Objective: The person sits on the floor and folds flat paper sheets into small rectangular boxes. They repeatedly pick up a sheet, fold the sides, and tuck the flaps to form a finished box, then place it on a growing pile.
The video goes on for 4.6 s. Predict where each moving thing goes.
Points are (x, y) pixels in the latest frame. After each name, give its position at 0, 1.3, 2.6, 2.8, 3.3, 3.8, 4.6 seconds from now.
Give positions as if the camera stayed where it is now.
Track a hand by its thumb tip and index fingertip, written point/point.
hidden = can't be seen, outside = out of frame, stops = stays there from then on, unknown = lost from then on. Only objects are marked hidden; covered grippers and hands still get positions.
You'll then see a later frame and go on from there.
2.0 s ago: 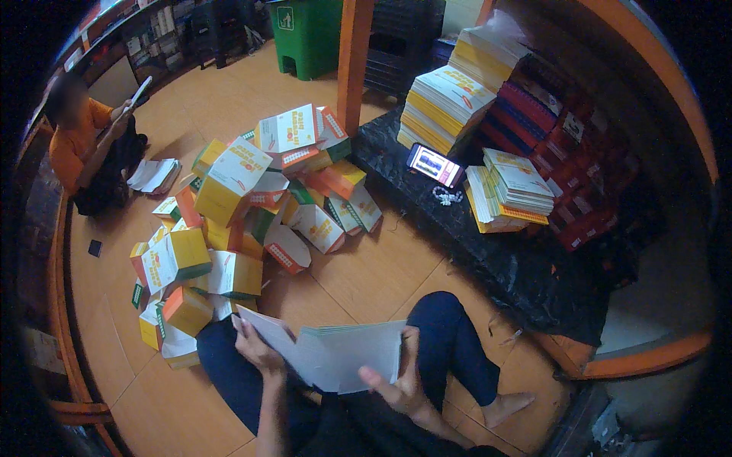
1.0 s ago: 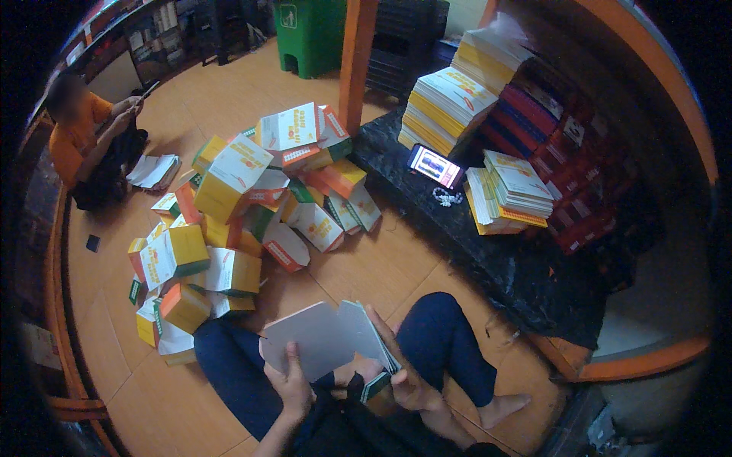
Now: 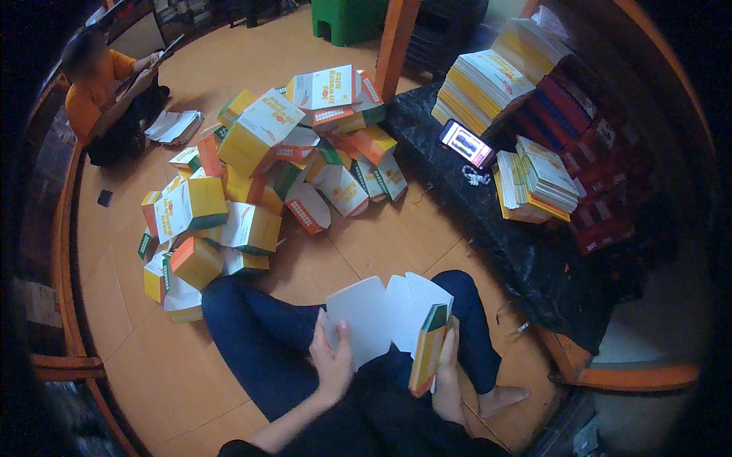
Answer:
stack of flat paper box blanks: (395, 320) (382, 346) (374, 354) (380, 348) (419, 294) (405, 271) (383, 257)
left hand: (341, 322)/(333, 311) (349, 336)/(348, 335) (317, 328)/(319, 324) (340, 316)/(339, 324) (344, 298)/(325, 260) (382, 308)/(373, 298) (363, 298)/(359, 286)
right hand: (444, 306)/(419, 309) (420, 308)/(403, 302) (405, 352)/(401, 343) (407, 341)/(418, 342) (443, 312)/(442, 312) (418, 297)/(419, 288) (396, 283)/(401, 277)

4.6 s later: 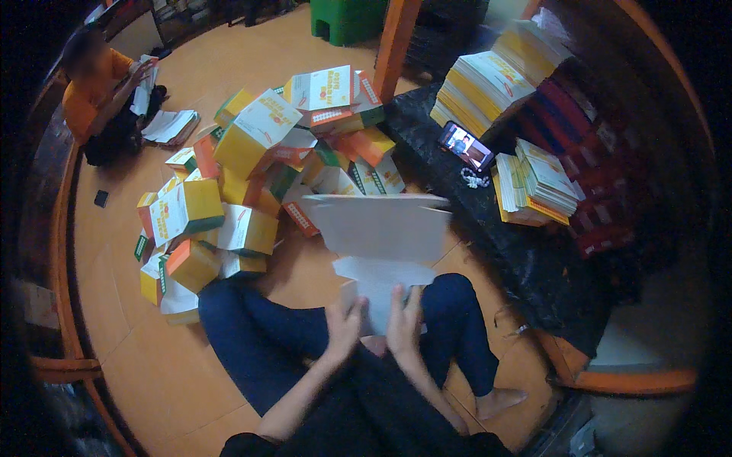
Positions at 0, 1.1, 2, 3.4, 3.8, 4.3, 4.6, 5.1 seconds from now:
stack of flat paper box blanks: (381, 260) (411, 282) (339, 297) (410, 333) (367, 333) (362, 341) (356, 348) (379, 340)
left hand: (361, 302)/(357, 289) (377, 325)/(377, 308) (333, 316)/(327, 308) (367, 349)/(371, 340) (328, 334)/(327, 321) (333, 336)/(331, 301) (336, 343)/(344, 324) (354, 341)/(359, 324)
right hand: (394, 287)/(399, 281) (415, 288)/(414, 281) (345, 334)/(372, 320) (432, 312)/(423, 308) (394, 336)/(397, 325) (403, 341)/(395, 319) (410, 326)/(396, 315) (400, 326)/(414, 312)

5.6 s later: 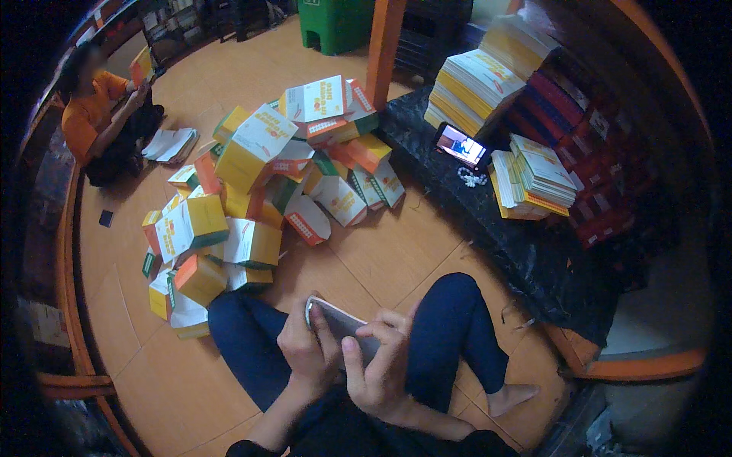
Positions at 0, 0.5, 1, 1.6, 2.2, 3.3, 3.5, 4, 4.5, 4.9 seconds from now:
stack of flat paper box blanks: (347, 329) (302, 306) (308, 283) (339, 230) (294, 240) (360, 268) (357, 281) (352, 284) (368, 284) (364, 279)
left hand: (310, 305)/(316, 302) (201, 294)/(219, 284) (213, 276)/(216, 259) (351, 318)/(336, 299) (305, 309)/(306, 305) (302, 293)/(324, 292) (324, 308)/(339, 306) (315, 309)/(315, 313) (325, 287)/(326, 296) (320, 287)/(330, 287)
right hand: (341, 341)/(362, 321) (381, 341)/(377, 306) (394, 322)/(392, 301) (384, 305)/(390, 287) (352, 313)/(364, 302) (390, 311)/(385, 304) (363, 315)/(363, 310) (340, 324)/(341, 312) (331, 320)/(330, 304) (326, 318)/(327, 304)

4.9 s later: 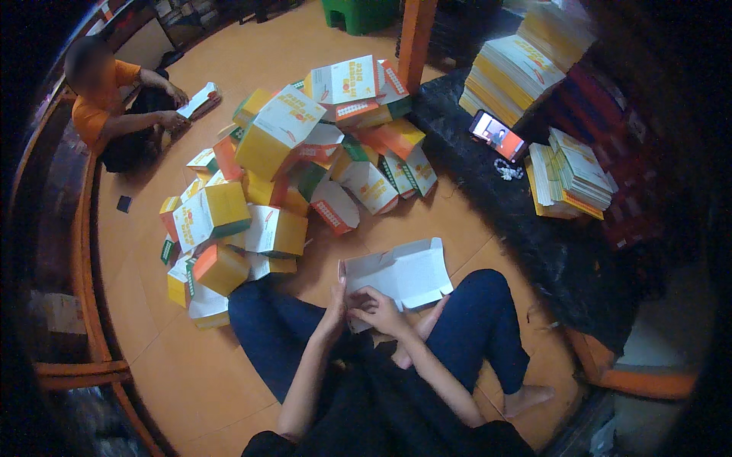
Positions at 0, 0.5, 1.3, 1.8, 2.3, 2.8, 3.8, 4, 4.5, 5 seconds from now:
stack of flat paper box blanks: (395, 276) (406, 257) (396, 293) stops
printed folding paper box: hidden (366, 282) (384, 346) (340, 307) (319, 303) (342, 298) (332, 284) (319, 289) (355, 291) (363, 311)
left hand: (347, 279)/(356, 277) (331, 280)/(313, 264) (335, 333)/(337, 324) (370, 333)/(345, 324) (353, 342)/(338, 325) (365, 337)/(362, 330) (387, 348)/(365, 294) (406, 360)/(362, 282) (354, 309)/(357, 297) (394, 329)/(386, 303)
right hand: (351, 310)/(352, 296) (402, 289)/(401, 284) (370, 316)/(368, 303) (397, 310)/(394, 288) (366, 338)/(367, 327) (374, 330)/(385, 323) (365, 310)/(370, 285) (377, 306)/(374, 274) (387, 296)/(392, 266) (394, 289)/(397, 271)

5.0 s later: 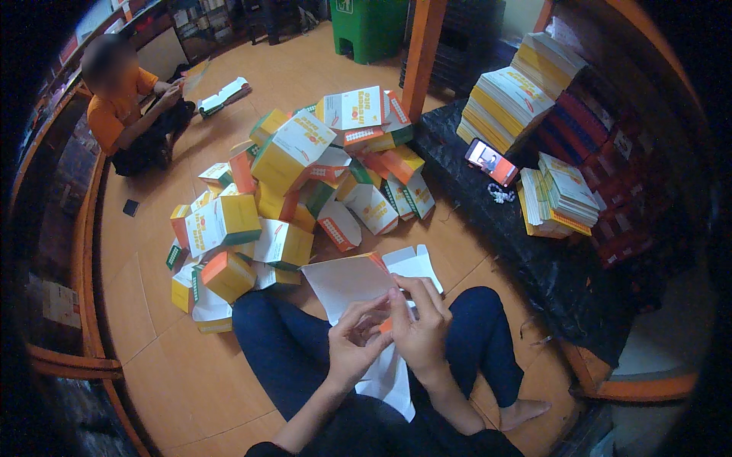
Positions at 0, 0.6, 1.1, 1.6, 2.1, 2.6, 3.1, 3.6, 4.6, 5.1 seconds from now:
printed folding paper box: (366, 314) (347, 318) (371, 312) (364, 307) (324, 295) (342, 282) (342, 315) (347, 312) (379, 333) (359, 322)
left hand: (394, 333)/(387, 308) (355, 313)/(353, 301) (382, 323)/(385, 311) (375, 314)/(378, 306) (337, 303)/(311, 285) (392, 328)/(386, 322) (376, 326)/(374, 314) (379, 320)/(379, 307) (369, 318)/(361, 309) (371, 328)/(362, 322)
right hand: (394, 293)/(398, 277) (378, 319)/(370, 299) (384, 310)/(392, 306) (381, 316)/(383, 307) (372, 337)/(386, 306) (418, 308)/(418, 299) (403, 331)/(396, 311) (398, 332)/(391, 319) (405, 322)/(407, 315) (381, 333)/(382, 321)

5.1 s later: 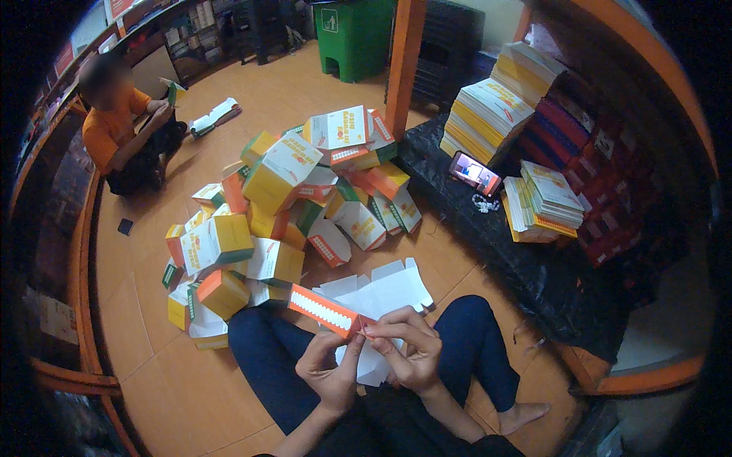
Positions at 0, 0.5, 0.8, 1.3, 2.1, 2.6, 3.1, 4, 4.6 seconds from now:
printed folding paper box: (349, 331) (348, 325) (323, 314) (312, 321) (316, 357) (317, 347) (318, 335) (326, 343) (349, 320)
left hand: (361, 337)/(352, 332) (355, 331)/(349, 324) (341, 334)/(339, 321) (349, 323)/(327, 303) (352, 352)/(345, 335) (352, 349)/(347, 330) (356, 351)/(354, 332) (355, 362)/(358, 346) (379, 333)/(376, 324)
right hand: (370, 341)/(370, 329) (361, 335)/(359, 320) (354, 341)/(343, 313) (378, 335)/(378, 315) (380, 336)/(378, 326) (375, 339)/(374, 329) (387, 330)/(376, 293) (389, 332)/(382, 308) (387, 323)/(396, 313)

